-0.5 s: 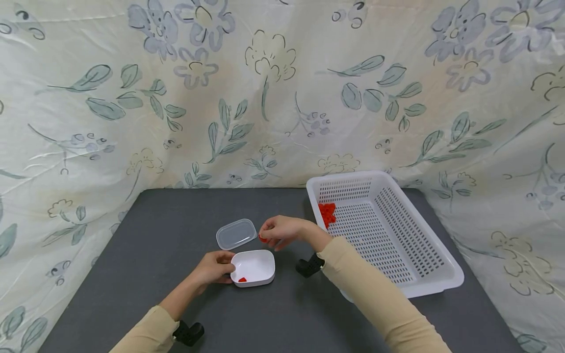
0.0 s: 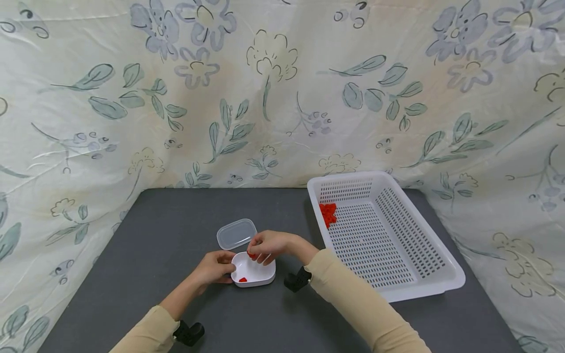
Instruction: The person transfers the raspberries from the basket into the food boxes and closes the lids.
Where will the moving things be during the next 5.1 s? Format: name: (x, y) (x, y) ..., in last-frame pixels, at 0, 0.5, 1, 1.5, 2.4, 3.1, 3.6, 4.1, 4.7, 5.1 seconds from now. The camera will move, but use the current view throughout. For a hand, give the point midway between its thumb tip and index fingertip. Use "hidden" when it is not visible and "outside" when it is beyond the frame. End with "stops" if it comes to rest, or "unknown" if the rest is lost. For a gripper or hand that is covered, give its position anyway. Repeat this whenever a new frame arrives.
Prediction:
red raspberry: (252, 256) (248, 266) (248, 273) (247, 276) (250, 262) stops
right hand: (250, 255) (247, 265) (248, 273) (247, 273) (259, 226) (303, 189) (329, 196) (336, 210) (336, 222) (334, 223)

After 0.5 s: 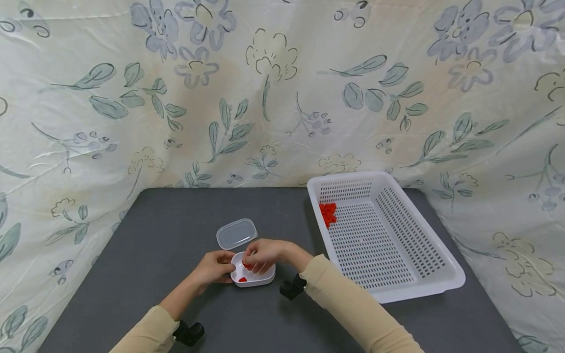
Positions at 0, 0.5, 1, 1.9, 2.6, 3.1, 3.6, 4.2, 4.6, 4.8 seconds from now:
right hand: (247, 265) (248, 273) (247, 273) (258, 226) (303, 188) (328, 196) (335, 210) (336, 222) stops

